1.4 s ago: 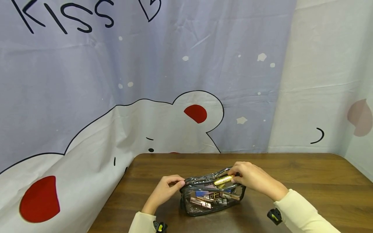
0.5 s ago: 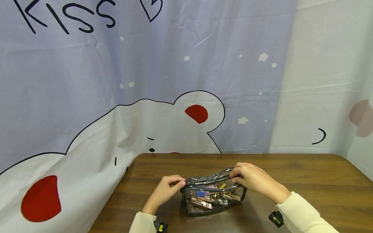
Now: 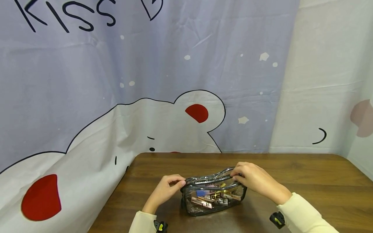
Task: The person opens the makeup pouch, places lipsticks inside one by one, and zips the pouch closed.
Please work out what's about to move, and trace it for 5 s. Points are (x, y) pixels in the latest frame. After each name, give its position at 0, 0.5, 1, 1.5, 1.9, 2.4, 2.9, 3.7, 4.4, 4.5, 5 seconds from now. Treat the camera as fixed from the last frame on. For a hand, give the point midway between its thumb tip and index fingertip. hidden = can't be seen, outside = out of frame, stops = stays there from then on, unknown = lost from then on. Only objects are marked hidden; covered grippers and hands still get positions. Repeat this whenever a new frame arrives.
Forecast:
left hand: (186, 181) (187, 181) (191, 177) (193, 172) (200, 168) (214, 165) (223, 168) (222, 172) stops
right hand: (231, 176) (231, 174) (232, 169) (240, 165) (244, 170) (243, 177) (243, 179) (241, 182) (241, 180) (242, 181) (246, 182)

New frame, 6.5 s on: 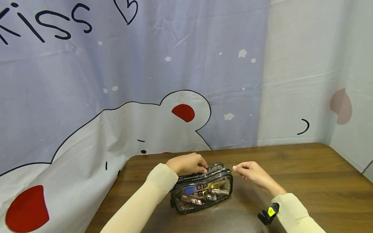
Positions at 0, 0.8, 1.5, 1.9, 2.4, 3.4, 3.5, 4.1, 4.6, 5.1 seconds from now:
left hand: (208, 171) (208, 173) (207, 173) (208, 173) (212, 168) (215, 173) (215, 173) (216, 174) (215, 174) (208, 175)
right hand: (233, 170) (230, 167) (231, 168) (232, 169) (233, 171) (231, 169) (231, 169) (225, 170) stops

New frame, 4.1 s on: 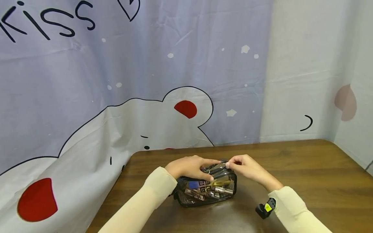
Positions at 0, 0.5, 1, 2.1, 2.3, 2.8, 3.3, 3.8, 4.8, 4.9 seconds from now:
left hand: (217, 170) (217, 169) (210, 170) (203, 171) stops
right hand: (227, 166) (228, 166) (228, 166) (227, 166) (227, 166) (224, 166) (223, 167) (214, 170) (208, 173) (208, 172)

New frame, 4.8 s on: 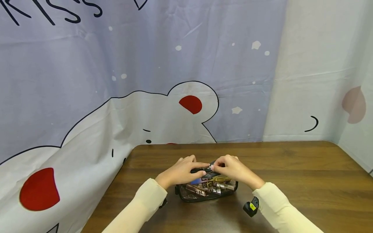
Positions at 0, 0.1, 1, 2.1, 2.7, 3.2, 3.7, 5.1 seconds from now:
right hand: (213, 169) (213, 169) (219, 164) (223, 161) (223, 161) stops

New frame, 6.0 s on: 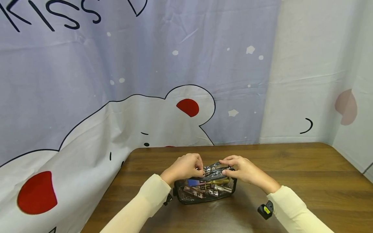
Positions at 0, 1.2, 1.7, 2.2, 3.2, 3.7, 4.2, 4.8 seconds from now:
left hand: (201, 173) (199, 172) (197, 172) (192, 171) (182, 169) (180, 170) (176, 170) (172, 171)

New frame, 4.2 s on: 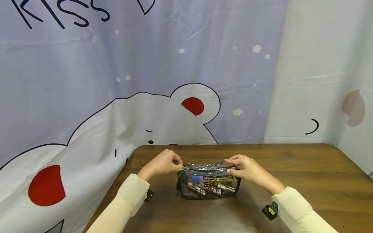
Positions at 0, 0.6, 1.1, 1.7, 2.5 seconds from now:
left hand: (180, 167) (176, 168) (173, 171) (172, 177) (177, 183)

